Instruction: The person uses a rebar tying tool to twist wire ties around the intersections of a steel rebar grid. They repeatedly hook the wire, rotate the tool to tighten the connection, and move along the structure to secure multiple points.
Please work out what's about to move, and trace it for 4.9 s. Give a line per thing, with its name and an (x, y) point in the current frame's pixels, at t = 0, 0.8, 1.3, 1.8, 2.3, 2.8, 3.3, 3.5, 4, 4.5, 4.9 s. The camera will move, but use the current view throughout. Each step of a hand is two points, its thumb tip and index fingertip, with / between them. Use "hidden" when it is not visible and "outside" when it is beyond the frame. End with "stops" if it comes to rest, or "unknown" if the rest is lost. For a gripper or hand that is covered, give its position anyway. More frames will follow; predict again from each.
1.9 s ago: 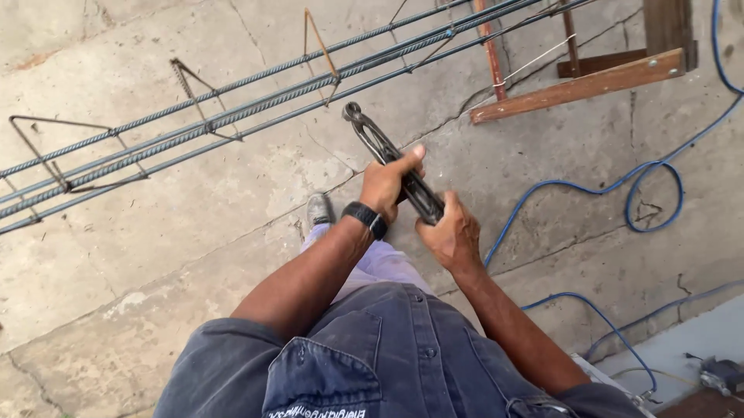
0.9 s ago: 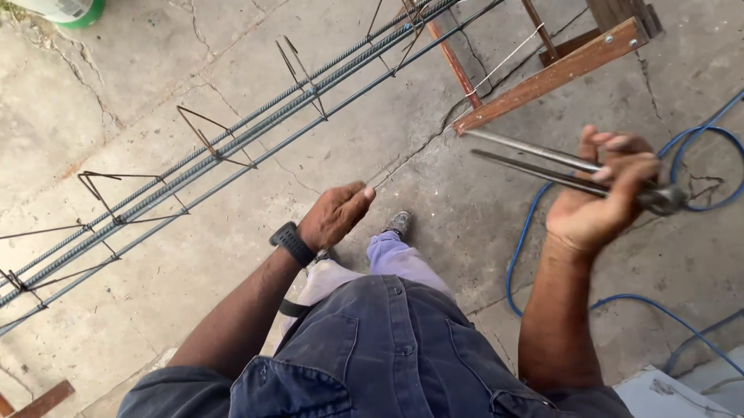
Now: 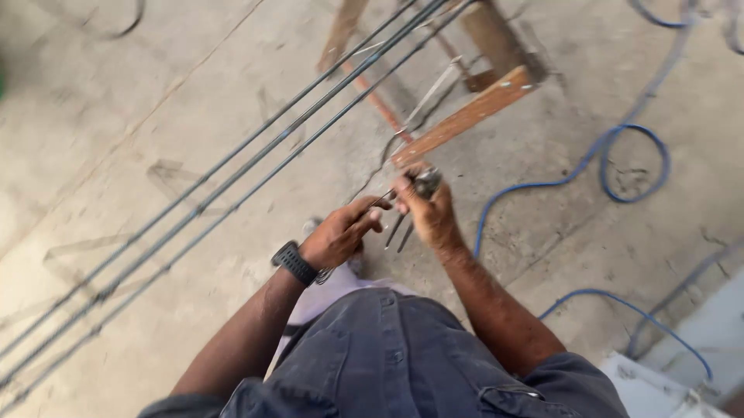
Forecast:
long steel tying pincers: (413, 207) (456, 145) (446, 61) (340, 128) (313, 136) (314, 138) (314, 140) (311, 139) (308, 133) (285, 119) (306, 138)
coil of dark tie wire: (337, 255) (416, 141) (387, 226) (343, 234) (304, 190) (294, 184) hidden hidden hidden (265, 205) (256, 213)
left hand: (379, 213)/(391, 211) (417, 155)/(418, 174) (408, 171)/(414, 189) (332, 205)/(331, 196) (273, 151)/(272, 138) (281, 148)/(280, 137) (276, 143)/(283, 138) (273, 140)/(281, 136) (272, 135)/(282, 140) (275, 138)/(281, 144) (277, 139)/(286, 157)
right hand: (401, 177)/(398, 182) (461, 100)/(463, 106) (423, 44)/(429, 41) (300, 125)/(298, 117) (271, 128)/(269, 123) (272, 128)/(281, 126) (272, 129)/(284, 129) (271, 129)/(282, 131) (264, 127)/(275, 128) (244, 108)/(239, 110) (277, 139)/(273, 137)

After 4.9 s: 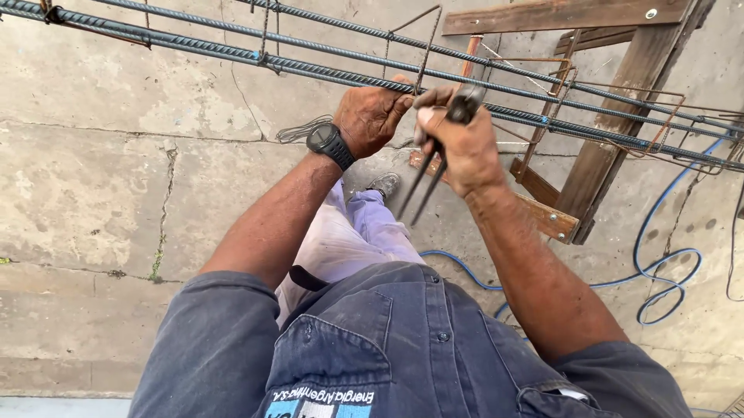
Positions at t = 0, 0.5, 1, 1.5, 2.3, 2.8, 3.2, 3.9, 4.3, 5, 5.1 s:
long steel tying pincers: (443, 145) (443, 139) (437, 141) (464, 156) (439, 139) (436, 141) (440, 148) (431, 137) (439, 139) (444, 139) (447, 142)
coil of dark tie wire: (312, 129) (299, 125) (308, 128) (306, 133) (303, 126) (298, 129) (297, 133) hidden hidden (361, 218) (350, 216)
left hand: (410, 99)/(391, 114) (411, 100)/(398, 109) (418, 108)/(409, 104) (413, 102)/(402, 101) (406, 99)/(404, 103) (405, 98)/(404, 102) (406, 97)/(403, 105) (394, 132)/(389, 97) (397, 142)/(391, 117) (411, 139)/(423, 161) (404, 139)/(416, 152)
right hand: (420, 114)/(419, 105) (425, 121)/(426, 122) (423, 120)/(430, 113) (431, 117)/(425, 91) (445, 86)/(434, 67) (441, 76)/(430, 79) (416, 101)/(420, 91) (404, 98)/(421, 104) (413, 108)/(429, 112) (421, 109)/(435, 120) (423, 106)/(439, 123)

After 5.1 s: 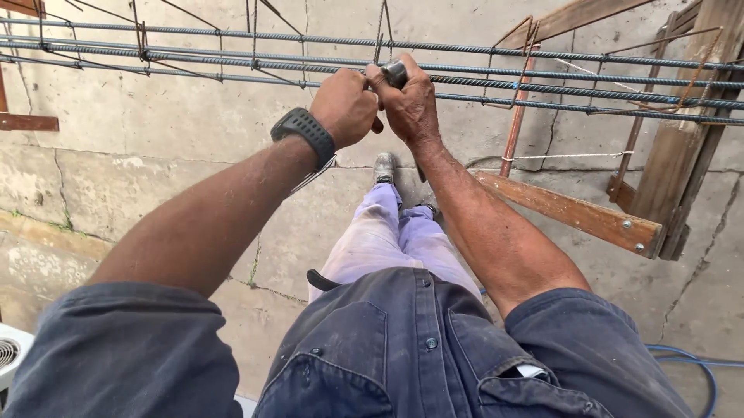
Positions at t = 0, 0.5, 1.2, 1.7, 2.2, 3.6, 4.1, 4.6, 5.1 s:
long steel tying pincers: (403, 102) (411, 91) (406, 106) (441, 129) (370, 171) (388, 141) (372, 166) (363, 166) (359, 165)
coil of dark tie wire: (319, 172) (318, 115) (339, 196) (301, 184) (304, 187) (380, 171) (361, 187) (365, 204) (348, 197)
left hand: (361, 101)/(379, 116) (401, 90)/(390, 86) (362, 93)/(383, 79) (360, 88)/(378, 79) (359, 90)/(372, 87) (410, 109)/(396, 122) (388, 114)/(388, 128) (392, 164)/(391, 165) (377, 156)/(379, 165)
right hand: (370, 68)/(393, 85) (379, 69)/(397, 85) (377, 61)/(388, 73) (389, 156)/(379, 182) (360, 195)/(370, 172) (384, 181)/(394, 180) (346, 216)/(360, 222) (327, 222)/(340, 212) (332, 216)/(334, 231)

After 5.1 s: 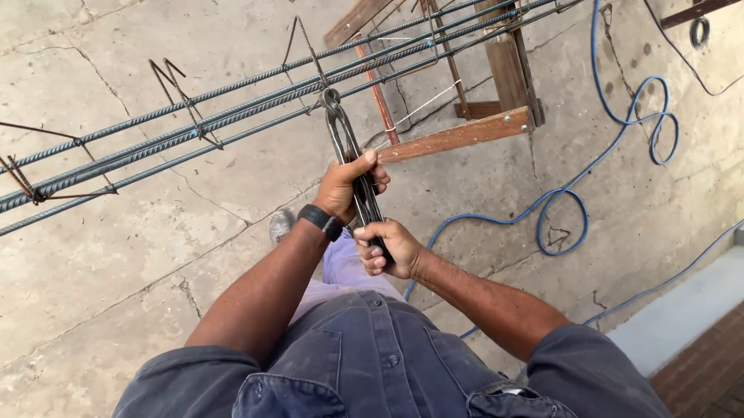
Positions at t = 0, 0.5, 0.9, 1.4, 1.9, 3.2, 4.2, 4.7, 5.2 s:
long steel tying pincers: (356, 172) (367, 171) (372, 172) (598, 193) (624, 112) (473, 47) (485, 26) (479, 27) (451, 57)
coil of dark tie wire: (367, 203) (384, 202) (397, 201) (386, 215) (386, 187) (404, 129) hidden hidden hidden
left hand: (376, 151)/(374, 161) (393, 145)/(372, 155) (413, 178)/(402, 173) (393, 231)/(388, 222) (432, 135)/(410, 155) (411, 112)/(411, 100) (436, 50)/(432, 61) (421, 63)/(423, 74) (423, 63)/(422, 62)
right hand: (356, 232)/(366, 243) (371, 234)/(386, 235) (401, 221)/(420, 208) (522, 215)/(522, 216) (653, 74)/(626, 84) (446, 55)/(450, 33) (467, 19)/(452, 21) (454, 30)/(453, 33) (437, 73)/(442, 67)

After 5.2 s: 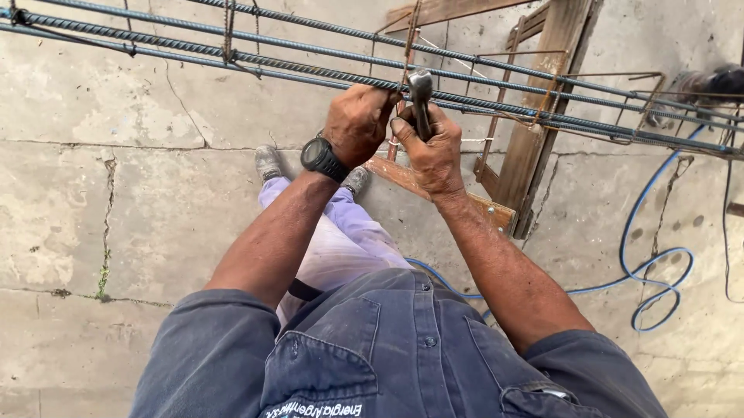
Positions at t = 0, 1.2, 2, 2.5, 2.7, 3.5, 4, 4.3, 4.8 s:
long steel tying pincers: (421, 114) (457, 117) (444, 125) (434, 129) (442, 123) (420, 140) (433, 161) (479, 149) (545, 126)
coil of dark tie wire: hidden hidden hidden hidden (349, 181) (481, 17) (504, 31) (491, 13) (492, 14)
left hand: (392, 101)/(394, 99) (400, 90)/(389, 98) (406, 94)/(387, 116) (401, 105)/(382, 117) (388, 129)/(391, 100) (476, 18)/(452, 43) (484, 57)/(447, 40) (469, 42)/(440, 48) (477, 46)/(441, 46)
right hand: (395, 122)/(404, 118) (428, 95)/(426, 84) (429, 95)/(417, 60) (404, 120)/(404, 94) (408, 116)/(410, 98) (390, 134)/(392, 141) (413, 136)/(407, 122) (465, 191)/(458, 205) (565, 135)/(524, 87)

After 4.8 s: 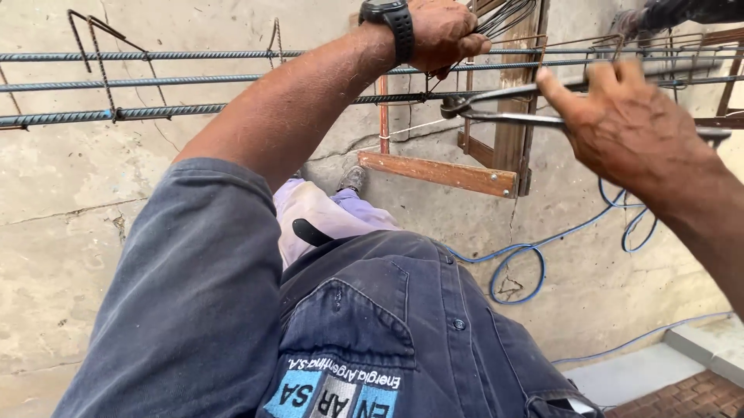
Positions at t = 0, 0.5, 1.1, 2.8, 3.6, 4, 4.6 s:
long steel tying pincers: (570, 100) (552, 88) (556, 101) (589, 86) (582, 91) (578, 94) (565, 138)
coil of dark tie wire: (498, 17) (499, 20) (528, 60) hidden hidden hidden (545, 124)
left hand: (490, 45)/(456, 49) (488, 46)/(453, 51) (522, 75)/(510, 82) (535, 110)/(551, 98) unknown
right hand: (588, 103)/(546, 73) (540, 119)/(531, 58) (539, 100)/(583, 111) unknown

